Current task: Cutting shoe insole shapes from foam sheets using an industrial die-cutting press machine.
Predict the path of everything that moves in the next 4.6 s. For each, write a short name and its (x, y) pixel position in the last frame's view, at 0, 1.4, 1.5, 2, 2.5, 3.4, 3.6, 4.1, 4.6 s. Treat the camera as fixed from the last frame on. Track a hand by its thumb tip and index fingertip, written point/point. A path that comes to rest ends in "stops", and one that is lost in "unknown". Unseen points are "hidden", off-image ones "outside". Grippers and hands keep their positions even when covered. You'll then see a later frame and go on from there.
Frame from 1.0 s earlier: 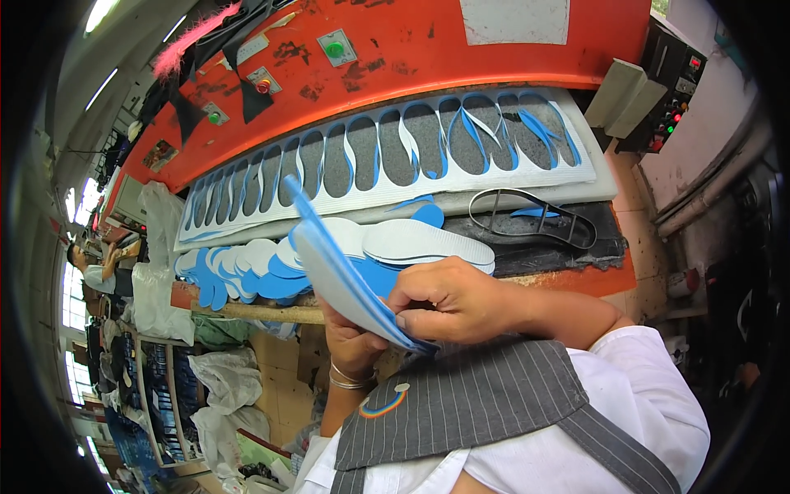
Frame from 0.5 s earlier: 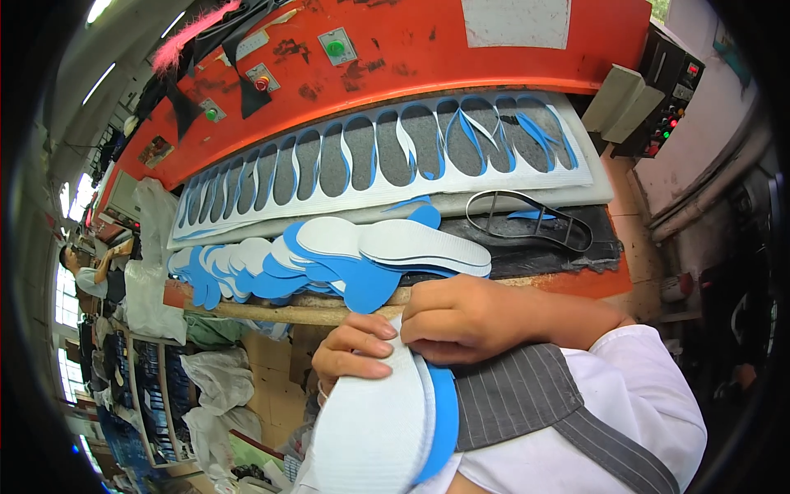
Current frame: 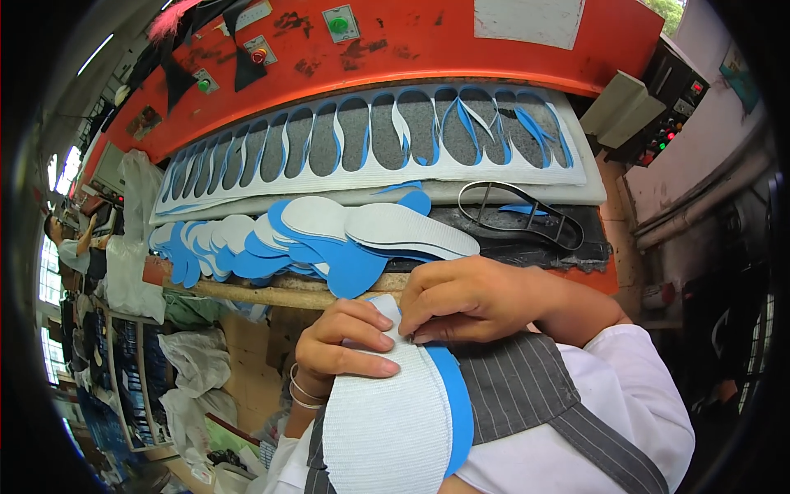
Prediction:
stack of white and blue insoles: (389, 410) (315, 357) (314, 298) (355, 221) (413, 235) (353, 264) (352, 265) (280, 246) (280, 243)
loose pile of blue and white insoles: (278, 242) (278, 242) (278, 242) (278, 242) (278, 242) (278, 242) (278, 242) (170, 267) (198, 266)
left hand: (394, 383)/(392, 371) (356, 340)/(370, 331) (345, 308)/(355, 301) (355, 249)/(362, 227) (381, 293)/(376, 282) (246, 261)/(230, 258) (261, 288)/(244, 284) (222, 245)/(215, 253) (238, 242)/(250, 248)
right hand: (425, 337)/(410, 330) (628, 193)/(619, 194) (605, 215)/(606, 219) (417, 270)/(420, 209) (437, 244)/(435, 238) (356, 258)/(353, 242) (355, 259)/(359, 244) (277, 237)/(296, 229) (280, 258)/(292, 211)

